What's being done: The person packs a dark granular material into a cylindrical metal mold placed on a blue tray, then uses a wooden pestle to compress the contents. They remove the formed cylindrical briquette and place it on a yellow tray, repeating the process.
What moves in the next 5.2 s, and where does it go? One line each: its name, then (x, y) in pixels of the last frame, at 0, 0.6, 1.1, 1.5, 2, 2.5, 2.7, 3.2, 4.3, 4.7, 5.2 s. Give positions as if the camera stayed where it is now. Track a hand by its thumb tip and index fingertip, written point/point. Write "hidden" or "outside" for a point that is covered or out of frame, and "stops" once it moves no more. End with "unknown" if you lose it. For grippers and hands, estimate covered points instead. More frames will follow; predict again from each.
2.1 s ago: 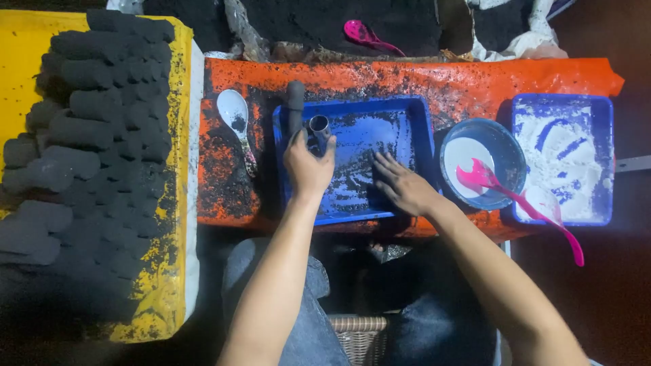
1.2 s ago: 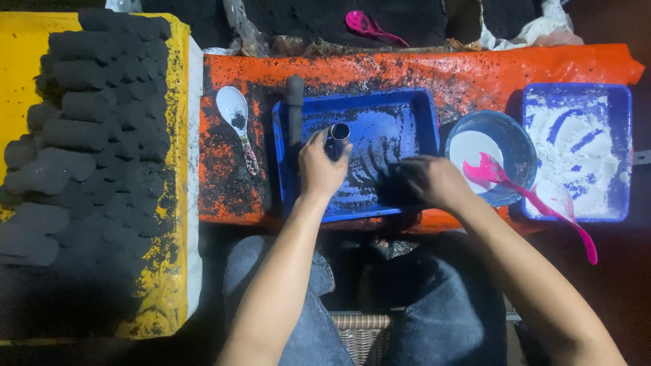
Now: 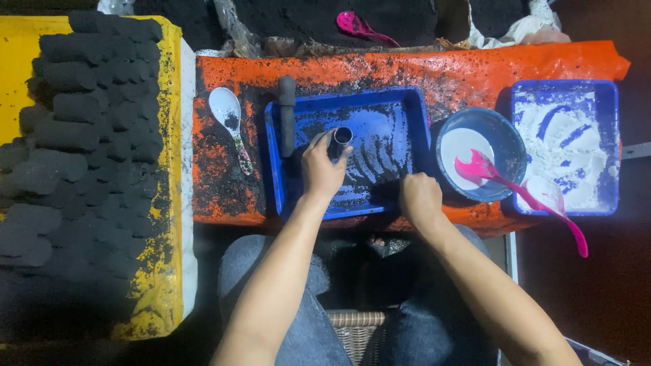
left hand: (351, 148)/(337, 133) (352, 148)/(338, 133) (349, 153)/(344, 126) (355, 143)/(344, 128) (352, 144)/(346, 129) (351, 147)/(346, 123) (354, 145)/(346, 122) (356, 143)/(346, 123) (357, 144)/(345, 123) (351, 146)/(345, 122) (353, 145)/(344, 127)
right hand: (414, 190)/(414, 193) (410, 161)/(411, 154) (358, 127)/(361, 116) (352, 128)/(351, 116) (351, 132)/(348, 120) (373, 128)/(372, 122) (393, 190)/(396, 166) (400, 193)/(401, 191) (419, 178)/(424, 174) (363, 135)/(364, 123) (349, 128)/(348, 118)

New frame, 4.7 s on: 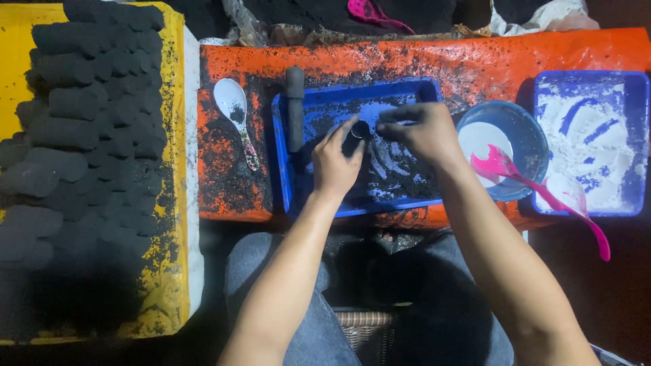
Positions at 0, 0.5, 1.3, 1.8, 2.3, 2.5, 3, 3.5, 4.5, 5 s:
right hand: (377, 130)/(378, 117) (362, 123)/(361, 111) (396, 169)/(395, 155) (414, 187)/(410, 178) (408, 184)/(407, 176) (379, 184)/(375, 170) (412, 189)/(410, 180) (415, 187)/(417, 182) (422, 189)/(427, 186) (426, 188)/(428, 187)

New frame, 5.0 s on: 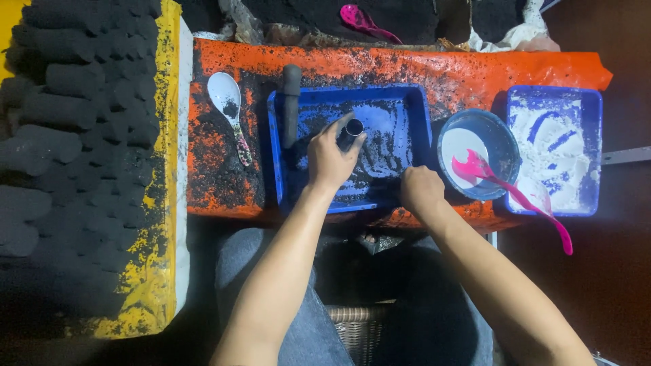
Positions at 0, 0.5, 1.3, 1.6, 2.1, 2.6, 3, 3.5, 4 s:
left hand: (365, 137)/(354, 117) (366, 137)/(354, 116) (366, 137)/(356, 117) (365, 137)/(355, 117) (361, 139)/(355, 117) (356, 141)/(353, 121) (355, 142)/(349, 129) (354, 142)/(351, 119) (350, 145)/(350, 120)
right hand: (412, 187)/(413, 187) (413, 189)/(412, 190) (415, 188)/(413, 189) (410, 166)/(413, 163) (379, 117)/(380, 110) (356, 124)/(356, 112) (354, 121)/(354, 108) (360, 123)/(360, 114) (362, 152)/(354, 139)

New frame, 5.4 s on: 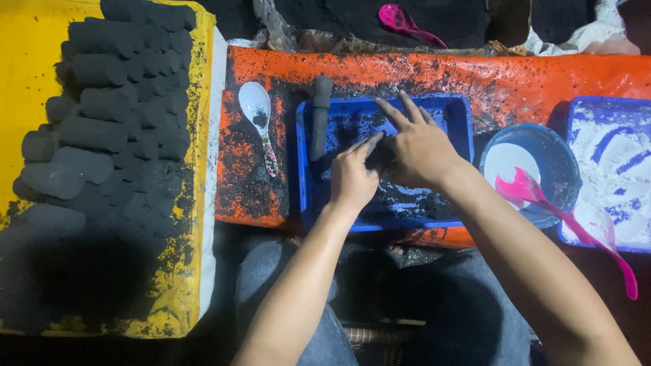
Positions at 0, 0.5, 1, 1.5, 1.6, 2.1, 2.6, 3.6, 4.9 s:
right hand: (396, 175)/(390, 150) (392, 174)/(390, 157) (393, 177)/(394, 165) (388, 170)/(392, 153) (387, 173)/(390, 152) (389, 170)/(389, 154) (390, 178)/(389, 158) (388, 167)/(392, 155) (399, 171)/(387, 146)

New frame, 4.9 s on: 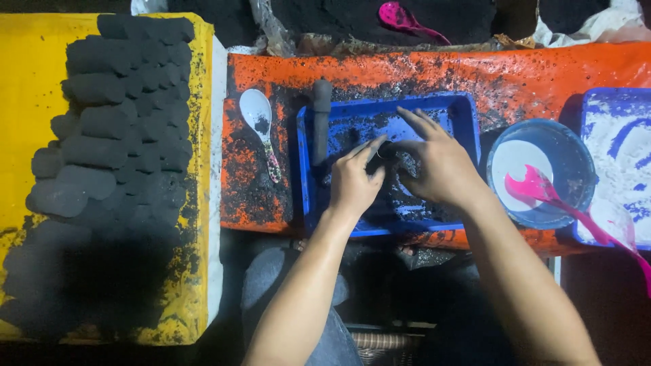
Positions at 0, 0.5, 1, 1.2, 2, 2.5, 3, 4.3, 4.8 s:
blackened wooden pestle: (320, 121) (320, 121) (321, 98) (336, 88) (424, 126) (414, 133) (412, 144) hidden hidden
left hand: (384, 166)/(386, 137) (318, 128)/(331, 132) (336, 94)/(313, 93) (351, 85)/(339, 87) (440, 124)/(414, 99) (428, 135)/(411, 112) (409, 109)/(415, 113) (497, 65)/(427, 89) (486, 73)/(417, 92)
right hand: (402, 175)/(390, 150) (410, 153)/(416, 150) (375, 172)/(388, 132) (375, 168)/(380, 142) (379, 166)/(381, 147) (378, 167)/(381, 150) (377, 168)/(383, 147) (360, 160)/(355, 135) (354, 161)/(353, 144)

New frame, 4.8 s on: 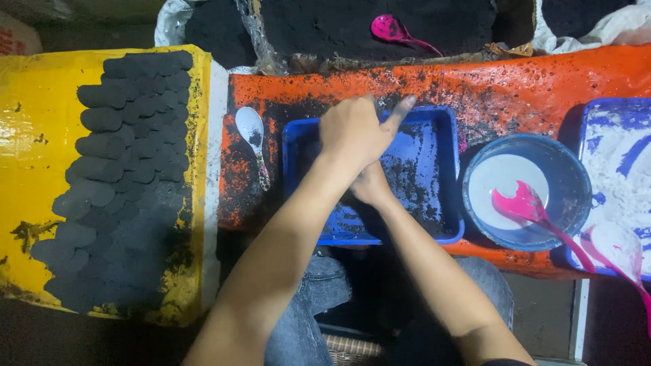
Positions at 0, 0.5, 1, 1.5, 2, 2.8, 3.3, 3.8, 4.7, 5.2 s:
left hand: (413, 99)/(370, 112) (407, 103)/(372, 118) (405, 108)/(368, 120) (406, 106)/(372, 118) (398, 116)/(365, 130) (392, 125)/(364, 136) (388, 114)/(357, 125) (381, 126)/(356, 131) (385, 123)/(359, 134) (387, 125)/(360, 134)
right hand: (336, 171)/(335, 156) (335, 171)/(334, 156) (335, 174)/(335, 160) (334, 178)/(334, 164) (334, 187)/(334, 175) (332, 188)/(333, 177) (331, 190)/(332, 179) stops

